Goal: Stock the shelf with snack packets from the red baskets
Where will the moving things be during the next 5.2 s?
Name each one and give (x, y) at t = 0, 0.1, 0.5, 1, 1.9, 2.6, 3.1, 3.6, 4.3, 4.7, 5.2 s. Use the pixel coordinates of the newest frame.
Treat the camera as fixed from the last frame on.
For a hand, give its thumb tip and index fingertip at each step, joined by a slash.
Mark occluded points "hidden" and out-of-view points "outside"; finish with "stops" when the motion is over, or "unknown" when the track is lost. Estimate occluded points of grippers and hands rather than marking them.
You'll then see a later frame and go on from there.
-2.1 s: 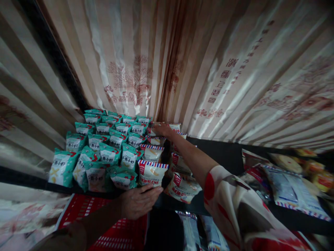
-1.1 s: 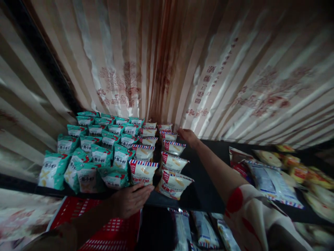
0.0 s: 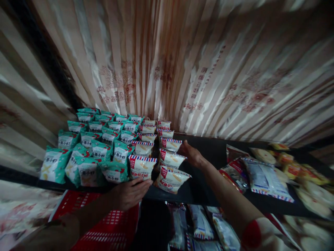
white snack packet with red lettering: (172, 160) (172, 160) (172, 160) (172, 160) (171, 158) (170, 156) (168, 156) (164, 155) stops

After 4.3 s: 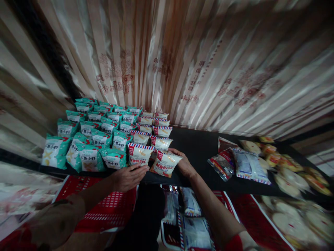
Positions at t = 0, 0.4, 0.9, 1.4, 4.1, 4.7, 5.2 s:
white snack packet with striped edges: hidden (192, 233) (192, 233) (192, 233) (192, 233) (196, 228) (215, 223)
left hand: (139, 183)/(146, 175) (139, 183)/(146, 176) (139, 184)/(146, 176) (138, 182)/(147, 178) (191, 225)/(195, 218) (218, 222)/(210, 217) (239, 235)/(229, 227)
right hand: (169, 154)/(166, 151) (169, 173)/(169, 163) (165, 170)/(165, 162) (169, 172)/(171, 163) unknown

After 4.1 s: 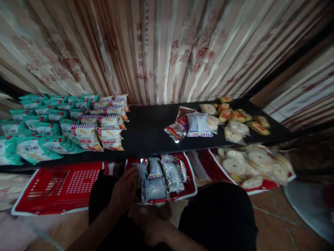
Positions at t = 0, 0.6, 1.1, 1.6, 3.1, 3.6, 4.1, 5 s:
white snack packet with striped edges: (155, 189) (160, 185) (171, 177) (174, 167) (162, 141) (148, 112) (142, 105) (138, 105)
left hand: (134, 180)/(139, 174) (171, 175)/(166, 174) (174, 177)/(170, 174) (173, 179)/(171, 176) (161, 145)/(157, 140) (147, 122)/(147, 116) (142, 111)/(141, 108) (138, 110)/(137, 107)

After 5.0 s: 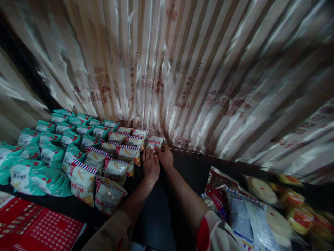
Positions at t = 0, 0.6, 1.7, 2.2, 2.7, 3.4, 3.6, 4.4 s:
white snack packet with striped edges: hidden hidden outside outside hidden outside outside (161, 155)
left hand: (154, 156)/(153, 150) (157, 165)/(157, 157) outside outside outside outside outside/(158, 239) (158, 184)/(157, 170)

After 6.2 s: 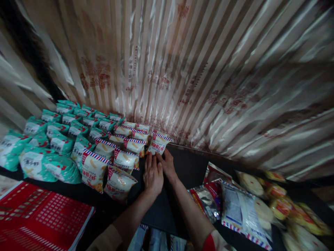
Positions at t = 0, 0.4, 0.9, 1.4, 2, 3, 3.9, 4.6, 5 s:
white snack packet with striped edges: outside outside outside outside outside outside outside (168, 204) (162, 169)
left hand: (159, 163)/(157, 156) (159, 164)/(157, 156) (162, 207)/(170, 198) outside outside outside outside (159, 225)/(159, 211) (155, 206)/(157, 187)
right hand: (157, 152)/(157, 149) (160, 154)/(163, 148) (179, 211)/(179, 196) outside outside outside outside (178, 234)/(172, 220) (165, 181)/(163, 176)

